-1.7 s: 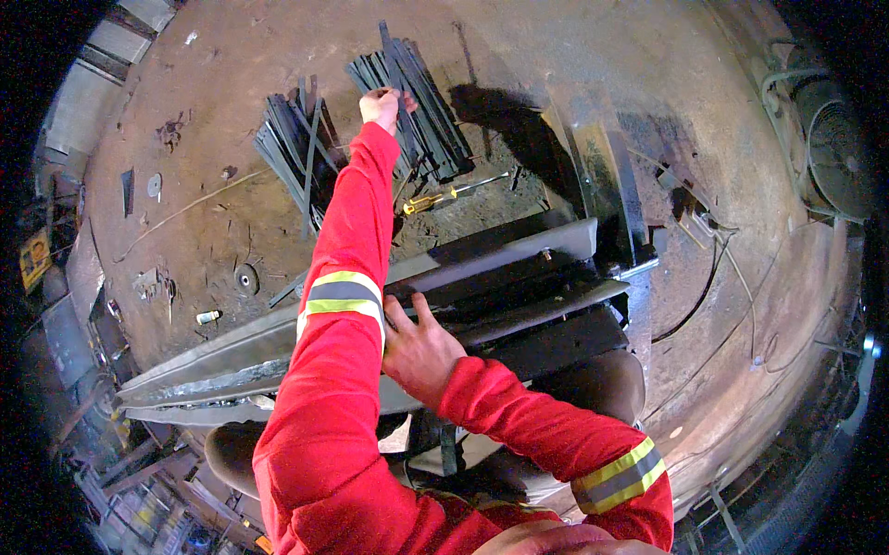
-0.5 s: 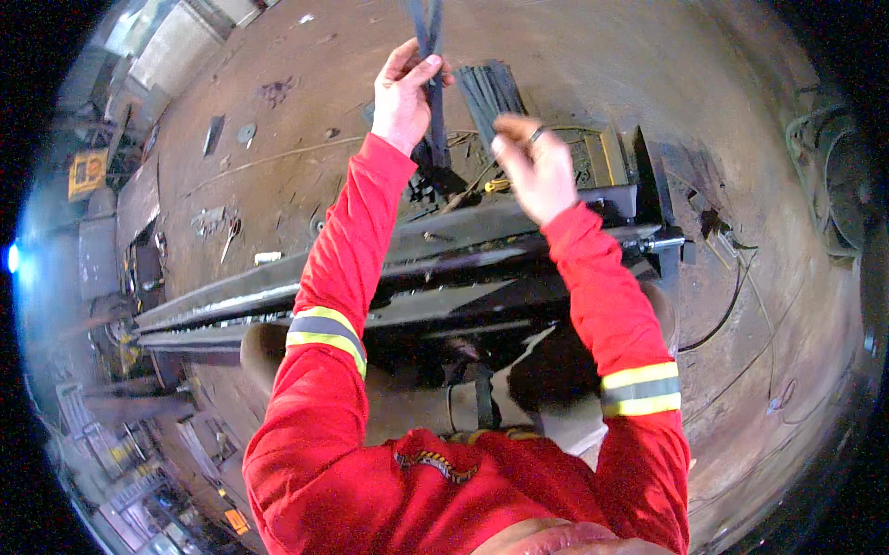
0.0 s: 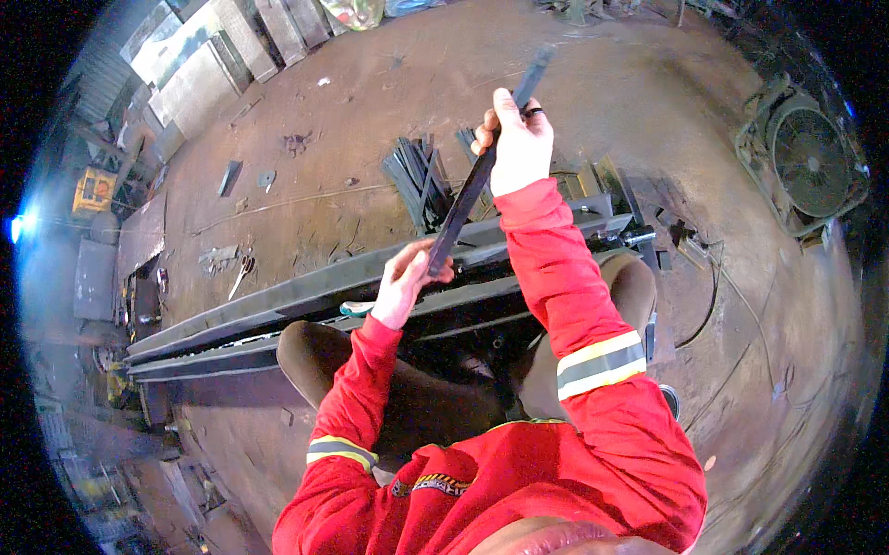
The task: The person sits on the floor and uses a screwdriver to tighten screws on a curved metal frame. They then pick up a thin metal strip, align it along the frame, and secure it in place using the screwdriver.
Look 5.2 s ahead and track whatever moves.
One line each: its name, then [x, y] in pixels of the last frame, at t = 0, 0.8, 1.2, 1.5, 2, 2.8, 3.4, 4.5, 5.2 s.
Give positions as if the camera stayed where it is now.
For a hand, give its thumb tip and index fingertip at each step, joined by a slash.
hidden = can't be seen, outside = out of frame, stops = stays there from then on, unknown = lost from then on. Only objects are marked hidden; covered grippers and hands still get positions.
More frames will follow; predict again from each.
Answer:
thin flat metal strip: [485, 162] [504, 180] [514, 181] [511, 182] [396, 232] [343, 183] [375, 195] hidden [457, 278]
left hand: [424, 253]/[439, 242] [436, 254]/[443, 256] [443, 254]/[452, 250] [465, 261]/[458, 245] [336, 262]/[331, 252] [313, 237]/[303, 237] [339, 244]/[324, 248] [371, 260]/[369, 253] [375, 290]/[372, 279]
right hand: [499, 90]/[500, 101] [537, 135]/[512, 137] [570, 130]/[534, 129] [564, 138]/[539, 134] [498, 234]/[497, 225] [619, 402]/[624, 404] [618, 410]/[623, 412] [701, 309]/[689, 313] [575, 257]/[573, 249]

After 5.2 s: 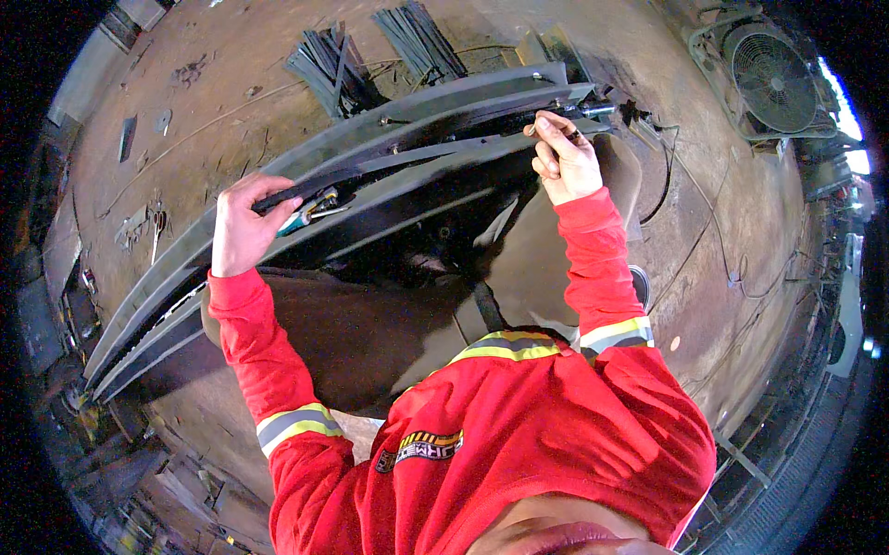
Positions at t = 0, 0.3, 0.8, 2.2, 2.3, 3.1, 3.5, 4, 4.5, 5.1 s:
thin flat metal strip: [396, 160] [401, 156] [421, 154] [317, 101] [316, 103] [323, 104] [322, 97] [318, 85] [317, 84] [326, 96]
small steel bolt: [529, 129] [524, 128] [524, 137] hidden hidden [313, 17] [311, 17] hidden hidden hidden
small steel bolt: hidden hidden hidden hidden hidden [373, 184] [366, 165] [329, 166] [326, 178] [342, 186]
left hand: [292, 199]/[287, 185] [298, 194]/[293, 179] [320, 186]/[315, 170] [314, 134]/[316, 130] [314, 133]/[316, 128] [322, 134]/[322, 129] [323, 134]/[325, 130] [328, 135]/[324, 128] [332, 139]/[326, 130] [333, 141]/[328, 132]
right hand: [542, 123]/[538, 115] [528, 127]/[533, 118] [529, 133]/[530, 121] [440, 200]/[434, 196] [432, 191]/[426, 190] [383, 179]/[364, 171] [373, 159]/[373, 165] [325, 180]/[339, 169] [331, 190]/[332, 181] [482, 180]/[474, 149]

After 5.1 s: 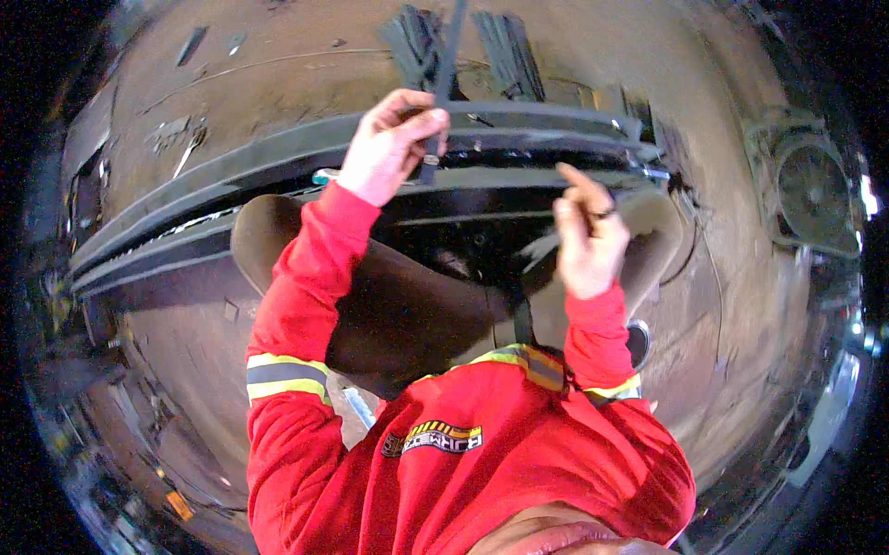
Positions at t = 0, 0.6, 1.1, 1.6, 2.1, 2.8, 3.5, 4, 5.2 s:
thin flat metal strip: [447, 72] [479, 85] [543, 139] [548, 166] [555, 164] [550, 160] [555, 163] [556, 166] [555, 174]
small steel bolt: hidden [531, 19] [647, 117] [634, 151] [627, 156] stops
small steel bolt: [431, 161] [430, 174] [431, 187] [452, 189] [473, 186] [475, 151] [476, 155] [474, 163] [476, 164]
left hand: [440, 115]/[434, 105] [448, 131]/[450, 123] [471, 165]/[477, 163] [496, 177]/[500, 175] [511, 174]/[509, 168] [479, 154]/[485, 141] [479, 157]/[486, 148] [477, 166]/[481, 155] [475, 191]/[487, 163]
right hand: [561, 202]/[564, 172] [633, 356]/[643, 355] [629, 152]/[641, 118] [631, 156]/[631, 139] [635, 169]/[631, 155] [626, 174]/[624, 162] stops

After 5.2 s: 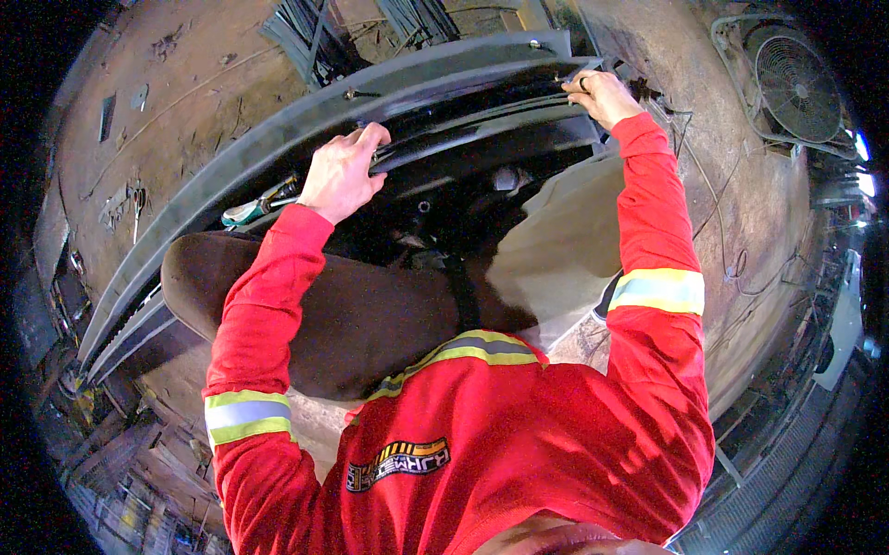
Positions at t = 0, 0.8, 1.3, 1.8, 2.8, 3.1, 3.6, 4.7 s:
small steel bolt: [369, 144] [367, 145] [365, 135] [359, 136] stops
left hand: [380, 173]/[380, 140] [379, 174]/[376, 146] [382, 175]/[380, 150] [374, 178]/[370, 145] [364, 182]/[363, 160] [362, 183]/[363, 160] [364, 183]/[366, 152] [362, 180]/[364, 160]
right hand: [572, 95]/[566, 84] [571, 95]/[563, 88] [571, 100]/[569, 93] [569, 94]/[564, 85] [578, 120]/[561, 88] [580, 116]/[562, 88] [579, 116]/[569, 99] [398, 164]/[394, 157]

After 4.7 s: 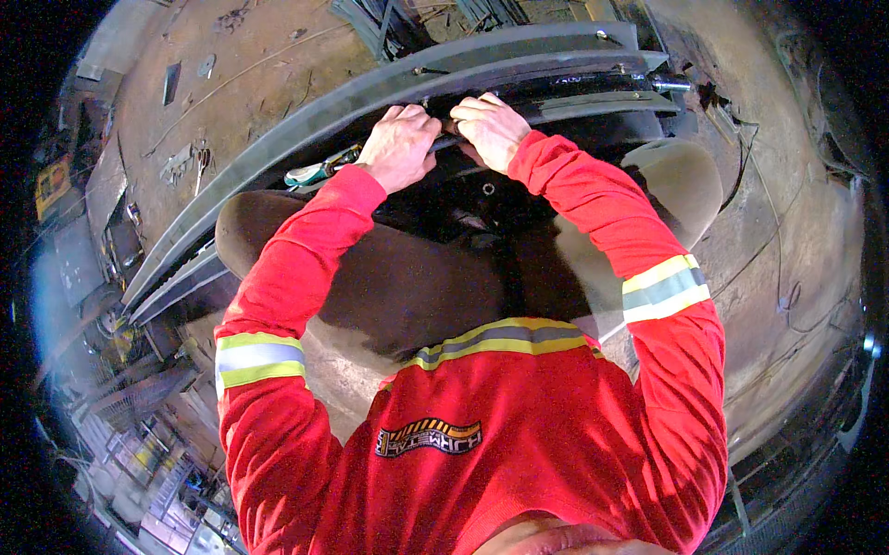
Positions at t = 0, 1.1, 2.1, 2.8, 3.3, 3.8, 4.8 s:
thin flat metal strip: [545, 107] [539, 109] [532, 108] [506, 116] stops
left hand: [427, 153]/[430, 134] [423, 157]/[420, 138] [428, 149]/[426, 139] [411, 149]/[409, 74] [408, 151]/[415, 75] [368, 62]/[365, 83] [356, 96]/[364, 108]
right hand: [464, 141]/[461, 134] [453, 141]/[460, 140] [651, 114]/[636, 96] [540, 110]/[498, 50] [546, 112]/[493, 50] [546, 105]/[491, 41] [545, 99]/[488, 37]

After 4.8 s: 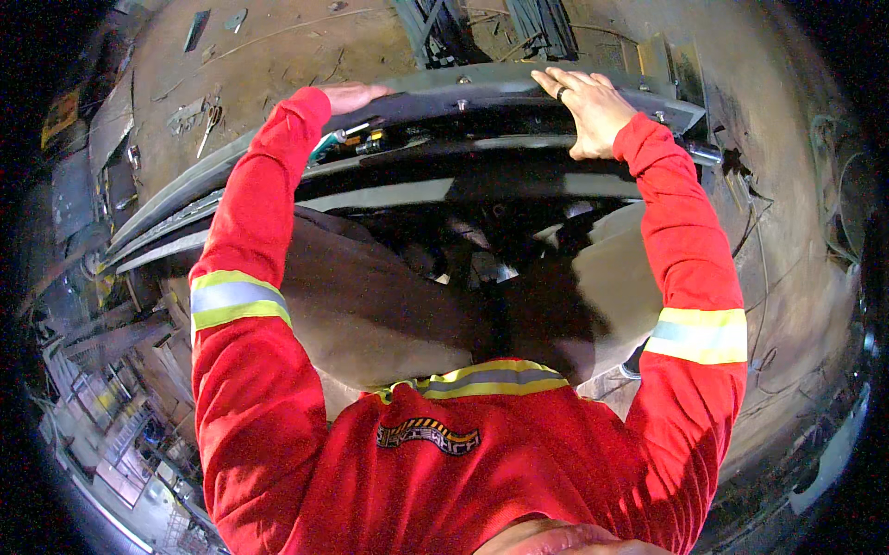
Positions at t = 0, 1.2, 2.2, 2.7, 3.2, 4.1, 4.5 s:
thin flat metal strip: hidden [407, 7] [453, 65] [464, 55] [547, 100] [576, 135] [563, 136]
long curved metal frame: [400, 128] [407, 132] [390, 131] [389, 136] [424, 139] stops
left hand: [384, 94]/[388, 106] [379, 35]/[365, 31] [379, 92]/[391, 75] [393, 90]/[407, 68] [470, 127]/[489, 105] [453, 160]/[455, 151] [456, 156]/[462, 147]
right hand: [577, 144]/[536, 68] [480, 131]/[479, 116] [474, 124]/[471, 104] [478, 128]/[472, 113] [558, 100]/[547, 98] [646, 129]/[642, 133] [626, 121]/[636, 129]

